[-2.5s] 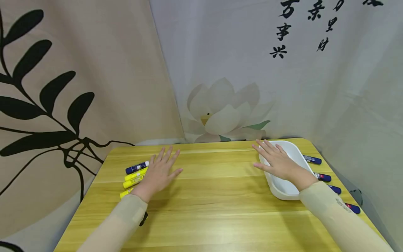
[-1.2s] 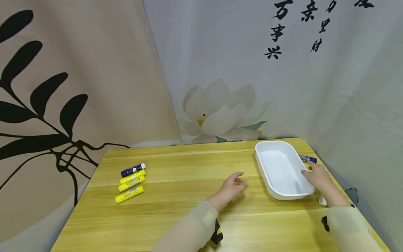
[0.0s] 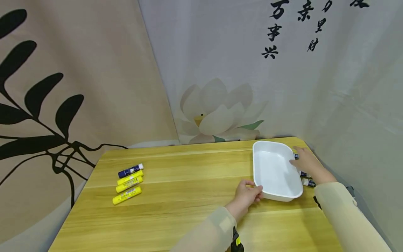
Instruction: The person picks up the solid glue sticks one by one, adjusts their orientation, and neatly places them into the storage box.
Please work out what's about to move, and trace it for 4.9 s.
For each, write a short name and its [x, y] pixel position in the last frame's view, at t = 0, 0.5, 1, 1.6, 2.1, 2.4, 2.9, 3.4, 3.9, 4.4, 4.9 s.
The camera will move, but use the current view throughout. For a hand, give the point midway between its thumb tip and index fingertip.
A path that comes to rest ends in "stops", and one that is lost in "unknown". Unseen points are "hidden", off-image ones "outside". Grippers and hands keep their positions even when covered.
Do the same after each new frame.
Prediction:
white plastic storage box: [276, 171] [275, 170] [267, 170] [237, 165] [214, 169] [209, 168] stops
left hand: [255, 185] [256, 187] [239, 178] [201, 159] [180, 162] [174, 164] [177, 162] [178, 161] [166, 163] [134, 190] [127, 192]
right hand: [287, 154] [269, 146] [274, 145] [261, 155] [241, 162] [234, 160] stops

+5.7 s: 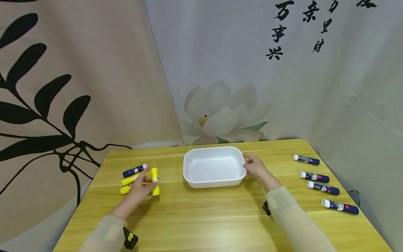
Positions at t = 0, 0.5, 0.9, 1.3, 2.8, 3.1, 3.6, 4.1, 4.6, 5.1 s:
yellow glue stick: [155, 181] [174, 163] [188, 160] [197, 166] [192, 173] stops
yellow glue stick: [132, 187] [132, 187] [132, 187] [132, 187] [132, 187] [132, 187] [132, 187] [137, 186] [145, 179] [153, 178]
left hand: [152, 173] [169, 158] [185, 153] [194, 162] [187, 156] [167, 166] [136, 182] [138, 183] [146, 175] [152, 173]

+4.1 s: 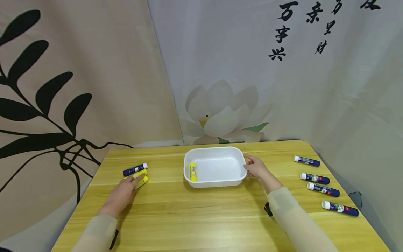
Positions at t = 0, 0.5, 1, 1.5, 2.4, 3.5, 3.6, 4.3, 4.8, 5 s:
yellow glue stick: [138, 185] [146, 179] [155, 177] [166, 165] [198, 165] hidden hidden [198, 172] stops
left hand: [138, 182] [146, 174] [153, 172] [163, 160] [198, 160] [196, 168] [198, 167] [174, 155] [150, 168] [141, 172]

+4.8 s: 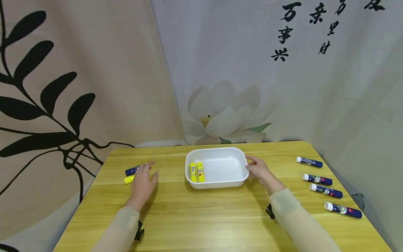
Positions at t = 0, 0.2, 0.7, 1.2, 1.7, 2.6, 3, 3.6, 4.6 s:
yellow glue stick: [133, 178] [133, 178] [139, 176] [141, 178] [144, 176] [158, 169] [172, 161] [198, 158] hidden
left hand: [153, 167] [143, 171] [138, 174] [139, 174] [143, 171] [153, 161] [167, 155] [194, 152] [205, 168]

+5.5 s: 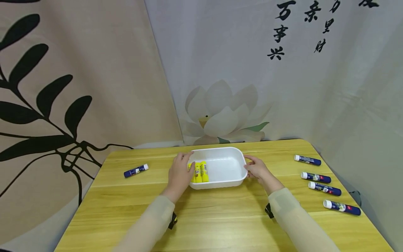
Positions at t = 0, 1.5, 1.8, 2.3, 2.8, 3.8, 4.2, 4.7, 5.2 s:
short navy glue stick with white end: [136, 171] [139, 171] [141, 172] [147, 166] [155, 167] [180, 156] [196, 162] [210, 165] [212, 168]
left hand: [191, 158] [139, 168] [137, 169] [145, 160] [152, 162] [177, 151] [193, 157] [207, 160] [211, 165]

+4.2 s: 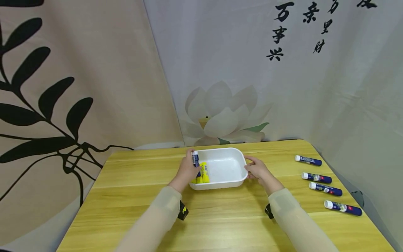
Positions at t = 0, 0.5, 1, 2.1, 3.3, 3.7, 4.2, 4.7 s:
short navy glue stick with white end: [196, 163] [210, 166] [213, 168] [210, 173] stops
large navy glue stick with red logo: [343, 208] [343, 208] [343, 208] [343, 208] [343, 208] [343, 208] [341, 208] [300, 180]
left hand: [193, 158] [208, 161] [211, 165] [186, 157] [180, 166] stops
right hand: [240, 161] [240, 161] [240, 161] [240, 161] [253, 165] [308, 189] [325, 203] [287, 175]

